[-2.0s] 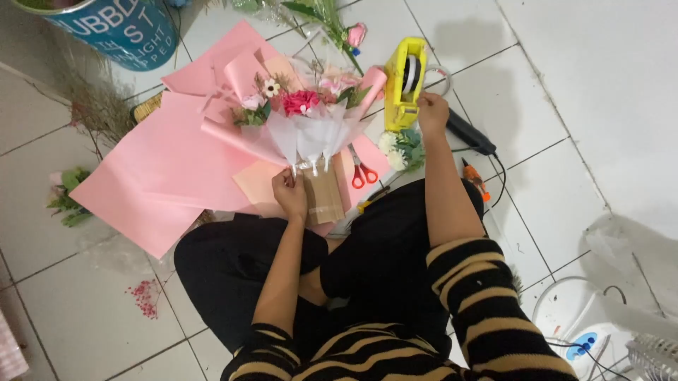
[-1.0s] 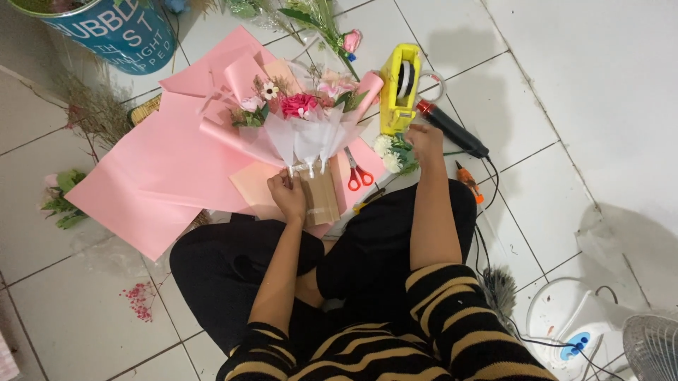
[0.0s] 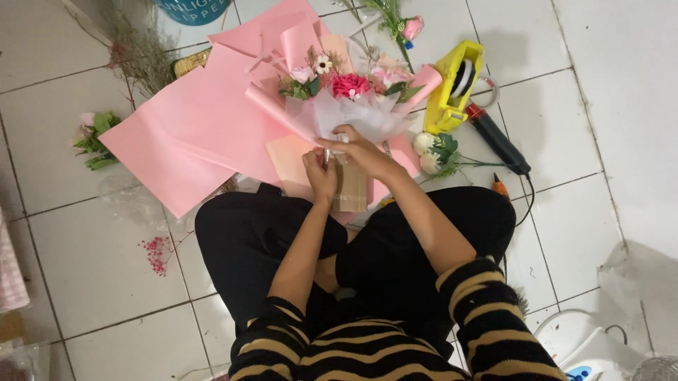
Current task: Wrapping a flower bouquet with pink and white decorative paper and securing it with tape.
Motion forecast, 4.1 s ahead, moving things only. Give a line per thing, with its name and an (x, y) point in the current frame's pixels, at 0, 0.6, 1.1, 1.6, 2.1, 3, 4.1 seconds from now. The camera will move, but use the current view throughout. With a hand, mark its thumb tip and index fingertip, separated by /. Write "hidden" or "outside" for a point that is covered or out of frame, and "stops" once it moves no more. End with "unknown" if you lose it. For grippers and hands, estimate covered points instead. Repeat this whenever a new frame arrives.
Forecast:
right hand: (324, 150)/(325, 133) (327, 164)/(284, 184) (329, 165)/(316, 146) (333, 155)/(310, 154) (335, 149)/(320, 137) (346, 148)/(347, 145) (335, 178)/(334, 150)

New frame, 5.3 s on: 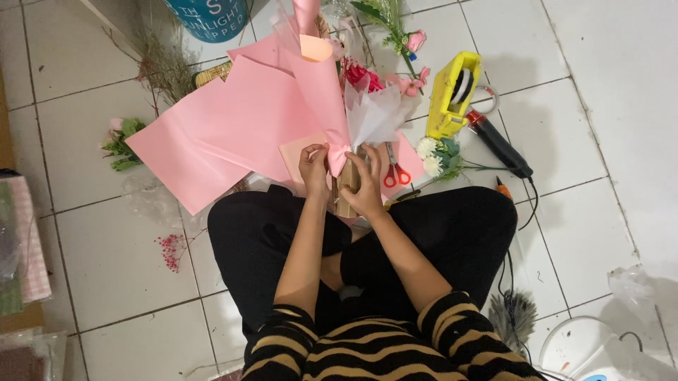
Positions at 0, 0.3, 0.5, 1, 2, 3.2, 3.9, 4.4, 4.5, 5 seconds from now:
flower bouquet wrapped in pink and white paper: (341, 102) (346, 104) (346, 104) (362, 100) (341, 113) (339, 115) (343, 109) (342, 108) (343, 106) (349, 111)
left hand: (327, 147)/(321, 148) (327, 145)/(325, 146) (332, 151)/(329, 148) (340, 157)/(333, 139) (355, 177)/(342, 148) (352, 179)/(344, 149) stops
right hand: (345, 185)/(346, 152) (345, 187)/(352, 150) (344, 189)/(353, 151) (352, 184)/(366, 146) (345, 171)/(363, 150) (345, 174)/(353, 148) (348, 178)/(353, 147) (457, 115)/(451, 108) (471, 109)/(471, 102) (455, 131)/(458, 128)

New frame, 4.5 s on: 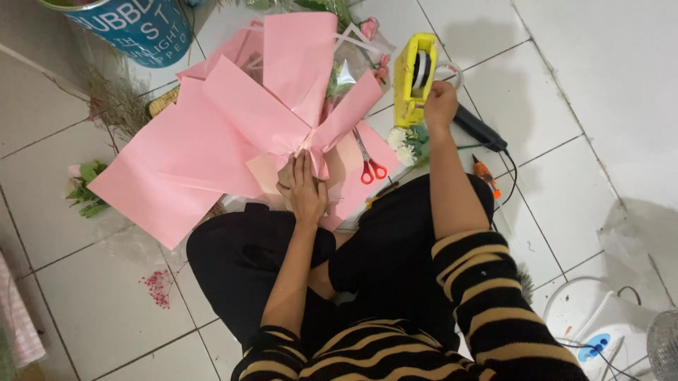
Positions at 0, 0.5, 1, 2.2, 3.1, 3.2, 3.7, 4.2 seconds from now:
flower bouquet wrapped in pink and white paper: (300, 113) (307, 117) (311, 117) (318, 117) (320, 116) (319, 116) (317, 116) (314, 114)
left hand: (319, 180)/(309, 152) (321, 183)/(313, 153) (322, 186)/(315, 156) (325, 187)/(321, 158) (328, 190)/(321, 161) (329, 190)/(321, 161) (327, 187)/(318, 159) (322, 186)/(314, 159)
right hand: (433, 92)/(431, 85) (421, 117)/(424, 113) (415, 117)/(418, 118) (322, 155)/(311, 148) (313, 152)/(327, 137) (312, 152)/(326, 137) (332, 159)/(336, 146) (331, 159)/(338, 152)

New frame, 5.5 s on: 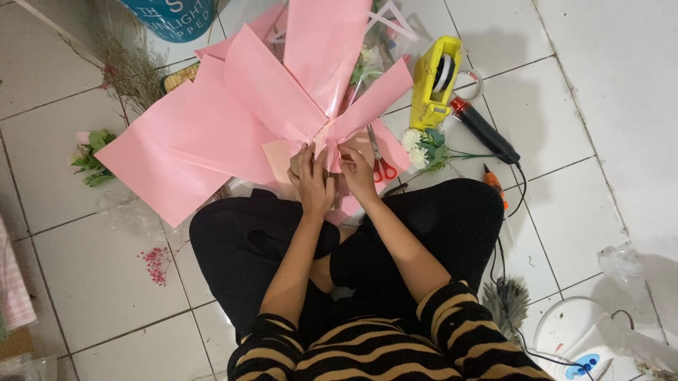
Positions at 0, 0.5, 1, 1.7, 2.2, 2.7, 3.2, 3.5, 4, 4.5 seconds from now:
flower bouquet wrapped in pink and white paper: (321, 101) (326, 100) (335, 91) (329, 91) (332, 109) (328, 110) (337, 111) stops
left hand: (328, 175)/(327, 148) (332, 171)/(332, 149) (335, 171)/(331, 150) (319, 164)/(317, 143) (321, 162)/(311, 150) (322, 157)/(312, 153) (266, 133)/(250, 130) (250, 114)/(242, 118) (241, 112)/(235, 117) (323, 157)/(319, 152)
right hand: (339, 162)/(338, 146) (336, 161)/(345, 141) (342, 151)/(346, 134) (326, 159)/(348, 128) (329, 183)/(337, 150) (324, 177)/(344, 142) (333, 180)/(358, 142) (335, 179)/(359, 142) (332, 179)/(360, 142) (330, 181)/(354, 145)

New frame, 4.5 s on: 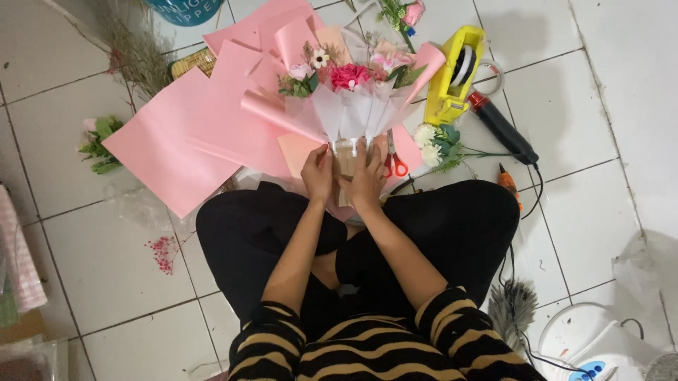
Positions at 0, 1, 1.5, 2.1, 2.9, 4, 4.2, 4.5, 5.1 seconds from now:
left hand: (331, 151)/(327, 145) (347, 154)/(329, 150) (345, 152)/(330, 149) (343, 154)/(327, 149) (344, 155)/(329, 152) (345, 153)/(330, 149) (344, 153)/(329, 149) (344, 153)/(329, 150) (342, 160)/(330, 148)
right hand: (337, 177)/(363, 140) (422, 126)/(433, 107) (451, 86)/(471, 76) (446, 131)/(454, 127) (444, 117)/(443, 106) (334, 174)/(341, 173) (338, 179)/(346, 181) (353, 174)/(356, 165) (338, 168)/(307, 162)

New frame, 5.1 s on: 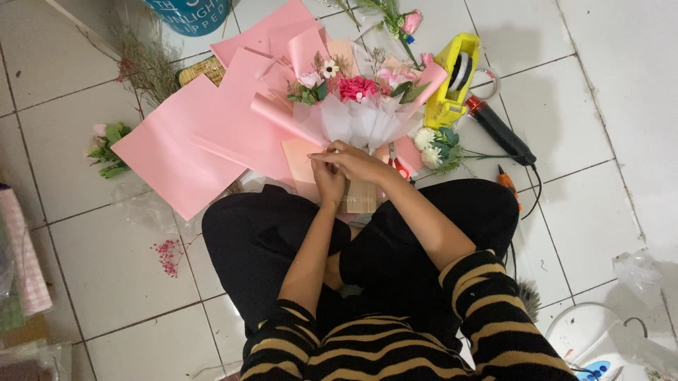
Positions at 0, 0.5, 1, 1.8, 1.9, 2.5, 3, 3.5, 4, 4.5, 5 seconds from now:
flower bouquet wrapped in pink and white paper: (356, 114) (355, 114) (356, 113) (355, 112) (355, 113) (354, 111) (357, 112) (350, 105) (343, 100) (334, 99) (330, 98)
left hand: (345, 162)/(334, 150) (343, 162)/(332, 158) (348, 161)/(334, 157) (327, 151)/(325, 154) (327, 153)/(324, 153) (328, 155)/(326, 150) (331, 154)/(330, 150) (332, 150)/(329, 148) (327, 145)/(324, 143) (324, 144)/(320, 142) (324, 144)/(319, 142)
right hand: (342, 169)/(311, 162) (334, 166)/(317, 152) (316, 153)/(334, 148) (314, 150)/(330, 147) (315, 139)/(333, 146) (349, 149)/(348, 139) (336, 186)/(336, 150) (338, 182)/(334, 155) (337, 181)/(333, 149) (331, 180)/(334, 145) (332, 180)/(341, 143)

